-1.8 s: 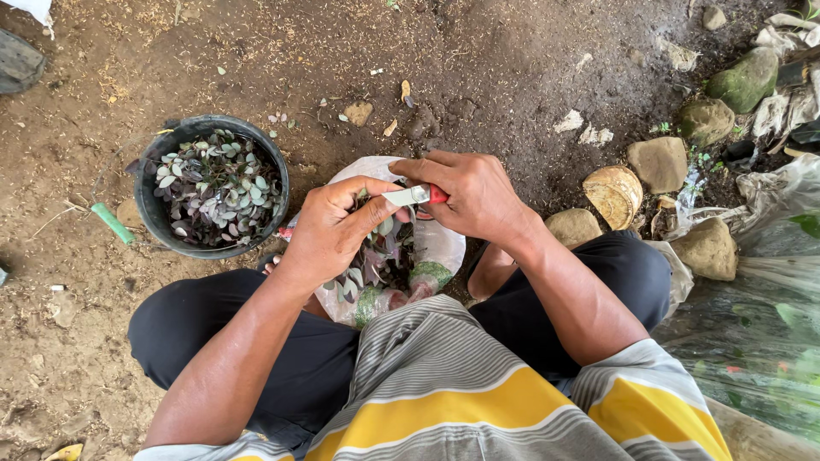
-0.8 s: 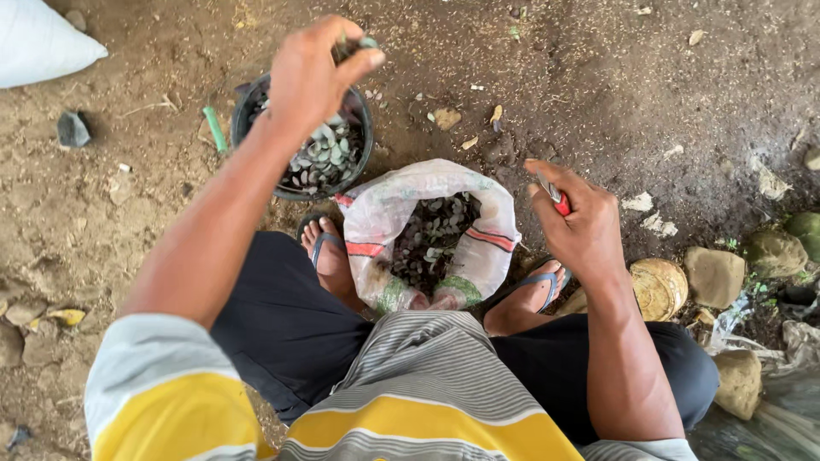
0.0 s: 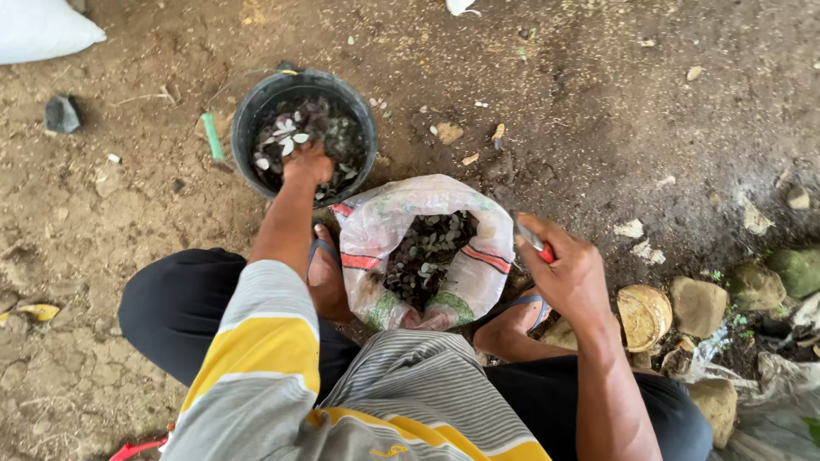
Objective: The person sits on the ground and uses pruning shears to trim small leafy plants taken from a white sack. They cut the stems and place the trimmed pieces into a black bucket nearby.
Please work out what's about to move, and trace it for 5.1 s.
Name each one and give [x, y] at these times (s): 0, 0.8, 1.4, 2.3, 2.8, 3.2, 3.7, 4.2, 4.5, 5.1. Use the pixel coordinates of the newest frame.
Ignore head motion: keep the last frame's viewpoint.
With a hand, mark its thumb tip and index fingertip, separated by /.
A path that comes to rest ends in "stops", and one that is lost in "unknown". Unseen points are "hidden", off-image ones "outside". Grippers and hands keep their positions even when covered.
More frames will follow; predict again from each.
red-handled utility knife: [538, 245] [528, 233] [534, 231] [560, 234] [518, 260] [551, 239] [516, 258] [546, 245] [516, 241] [531, 238]
bunch of leafy cuttings: hidden hidden [451, 266] [468, 276] [477, 289] [476, 294] [477, 269] [474, 279] hidden hidden
left hand: [334, 157]/[320, 131] [425, 207]/[424, 205] [458, 245]/[455, 248] [485, 243]/[492, 242] [496, 255]/[506, 255] [501, 260]/[504, 268] [494, 253]/[500, 248] [500, 258]/[502, 260] [454, 258]/[450, 257] [411, 231]/[408, 232]
right hand: [520, 238]/[524, 217] [517, 236]/[519, 214] [519, 232]/[522, 217] [550, 230]/[560, 202] [518, 261]/[517, 232] [540, 240]/[544, 217] [513, 261]/[516, 231] [538, 244]/[540, 221] [498, 247]/[525, 244] [519, 244]/[531, 244]

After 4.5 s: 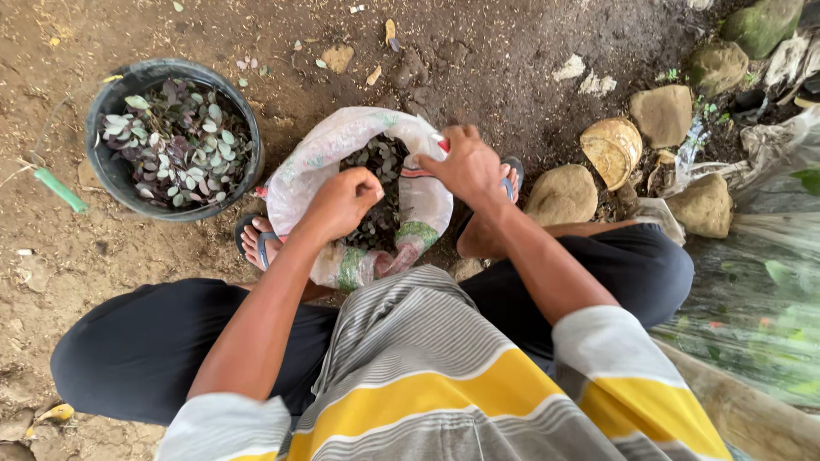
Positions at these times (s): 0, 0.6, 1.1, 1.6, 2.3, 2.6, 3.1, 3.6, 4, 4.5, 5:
red-handled utility knife: [441, 142] [457, 131] [468, 127] [456, 126] [439, 133] [431, 136] [422, 146] [399, 162] [402, 167] [409, 160] [384, 189]
bunch of leafy cuttings: hidden hidden hidden hidden hidden hidden hidden hidden [329, 191] [347, 191] [359, 217]
left hand: [380, 193]/[376, 193] [330, 180]/[329, 181] [373, 225]/[363, 182] [374, 211]/[367, 204] [344, 212]/[330, 211] [354, 215]/[312, 175] [346, 223]/[328, 202] [337, 213]/[334, 213] [352, 188]/[326, 149] [343, 181]/[344, 174] [357, 192]/[365, 188]
right hand: [424, 158]/[453, 141] [447, 143]/[460, 137] [438, 135]/[449, 120] [425, 134]/[435, 121] [411, 146]/[419, 135] [406, 148]/[413, 136] [397, 157]/[406, 145] [377, 178]/[380, 160] [383, 188]/[382, 180] [376, 179]/[377, 168] [366, 211]/[372, 168]

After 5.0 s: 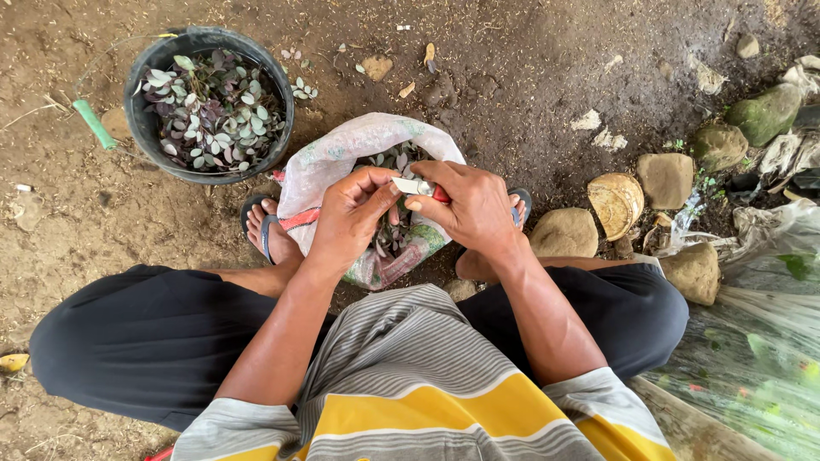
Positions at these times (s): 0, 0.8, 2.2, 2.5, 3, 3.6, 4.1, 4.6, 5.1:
red-handled utility knife: [425, 188] [463, 166] [424, 192] [463, 165] [466, 161] [454, 169] [471, 161] [435, 187] [457, 173]
bunch of leafy cuttings: [392, 211] [391, 224] [392, 224] [385, 226] [386, 189] [395, 185] [389, 196] [396, 203] [397, 211]
left hand: [395, 187]/[402, 185] [397, 193]/[406, 195] [403, 192]/[411, 188] [394, 196]/[398, 195] [401, 186]/[392, 186] [415, 172]/[413, 170] [402, 174]/[401, 169] [411, 186]/[411, 181] [411, 192]/[410, 190]
right hand: [406, 205]/[416, 166] [447, 175]/[447, 158] [425, 195]/[415, 172] [444, 163]/[443, 147] [446, 160]/[445, 146] [426, 178]/[428, 172] [440, 160]/[438, 148] [415, 202]/[429, 167] [439, 183]/[447, 159]

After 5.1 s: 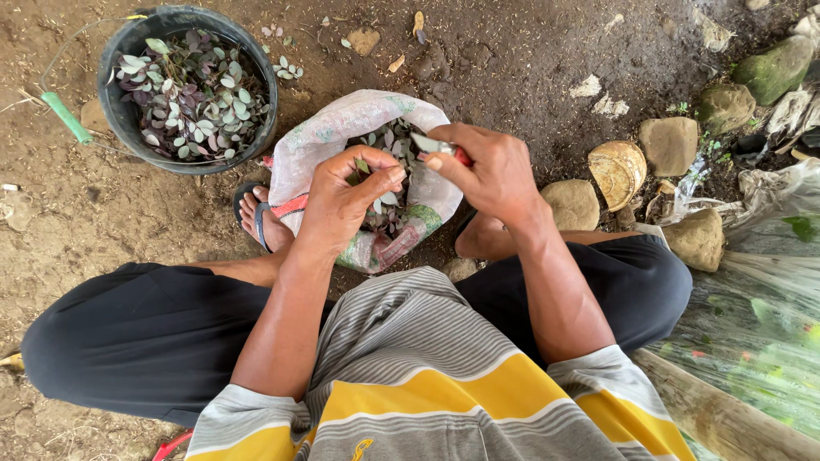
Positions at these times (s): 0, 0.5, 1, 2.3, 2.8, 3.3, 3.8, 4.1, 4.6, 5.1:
red-handled utility knife: [445, 149] [426, 168] [458, 139] [424, 158] [432, 147] [428, 150] [422, 159] [466, 129] [454, 155] [438, 150]
left hand: [397, 171]/[396, 168] [395, 171]/[404, 162] [390, 166]/[392, 168] [395, 179]/[397, 184] [398, 152]/[401, 143] [396, 157]/[396, 157] [399, 163]/[401, 159] [400, 176]/[403, 173] [414, 177]/[405, 163] [404, 168]/[402, 157]
right hand: [426, 160]/[434, 134] [405, 186]/[413, 152] [440, 147]/[436, 127] [415, 176]/[414, 159] [401, 168]/[406, 172] [429, 153]/[421, 129] [432, 162]/[412, 134] [451, 137]/[442, 119] [420, 163]/[418, 158] [431, 154]/[424, 136]

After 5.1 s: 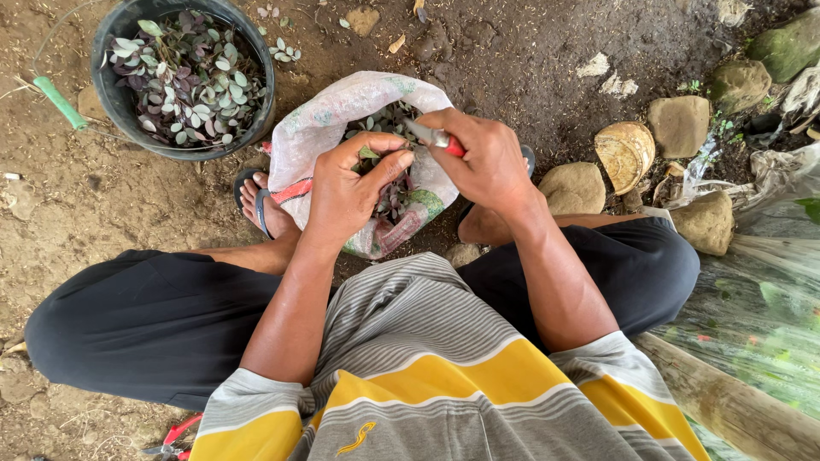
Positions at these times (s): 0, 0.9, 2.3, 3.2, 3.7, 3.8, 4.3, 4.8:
red-handled utility knife: [439, 138] [469, 109] [414, 140] [421, 146] [412, 148] [413, 148] [461, 112] [446, 120]
bunch of leafy cuttings: [388, 183] [349, 168] [377, 180] [382, 184] [383, 182] [384, 183] [356, 148] [369, 154]
left hand: [405, 157]/[402, 146] [356, 133]/[358, 137] [388, 141]/[392, 136] [390, 149]/[389, 146] [393, 152]/[389, 144] [395, 153]/[390, 145] [380, 145]/[373, 142] [389, 149]/[383, 149]
right hand: [432, 142]/[425, 124] [454, 106]/[448, 88] [422, 143]/[410, 123] [422, 151]/[410, 125] [418, 158]/[405, 129] [419, 156]/[405, 130] [443, 119]/[438, 101] [429, 126]/[428, 105]

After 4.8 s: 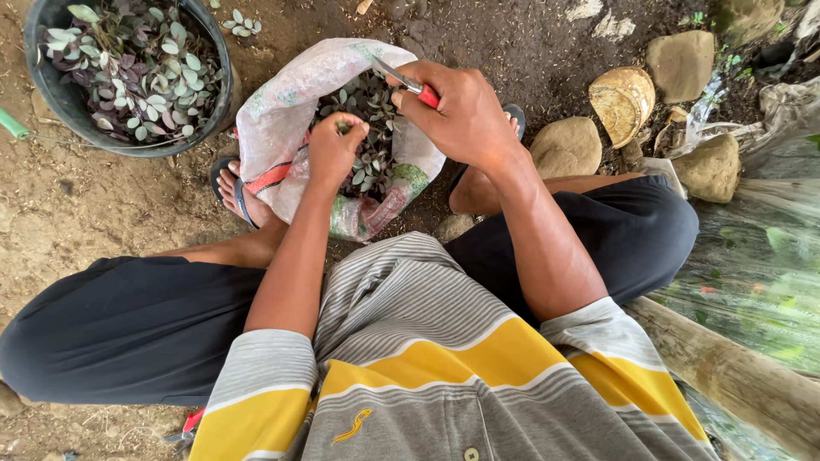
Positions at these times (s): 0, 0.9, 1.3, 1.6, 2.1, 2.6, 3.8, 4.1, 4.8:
red-handled utility knife: [416, 88] [414, 97] [396, 116] [394, 119] [429, 100] [432, 113] [397, 122] [430, 84] [440, 90]
bunch of leafy cuttings: [348, 129] [353, 157] [354, 170] [357, 173] [358, 183] [360, 181] [359, 172] [333, 178] [128, 73]
left hand: [369, 122]/[362, 122] [363, 113]/[362, 110] [362, 119]/[359, 108] [369, 126]/[370, 116] [370, 136]/[375, 138] [378, 142]/[379, 131] [368, 128]/[372, 124] [345, 129]/[348, 129] [181, 95]/[135, 43]
right hand: [398, 97]/[395, 72] [402, 103]/[395, 76] [402, 121]/[387, 92] [395, 124]/[384, 99] [417, 93]/[410, 74] [392, 122]/[387, 118] [399, 125]/[380, 98] [416, 83]/[403, 55] [416, 93]/[410, 68]

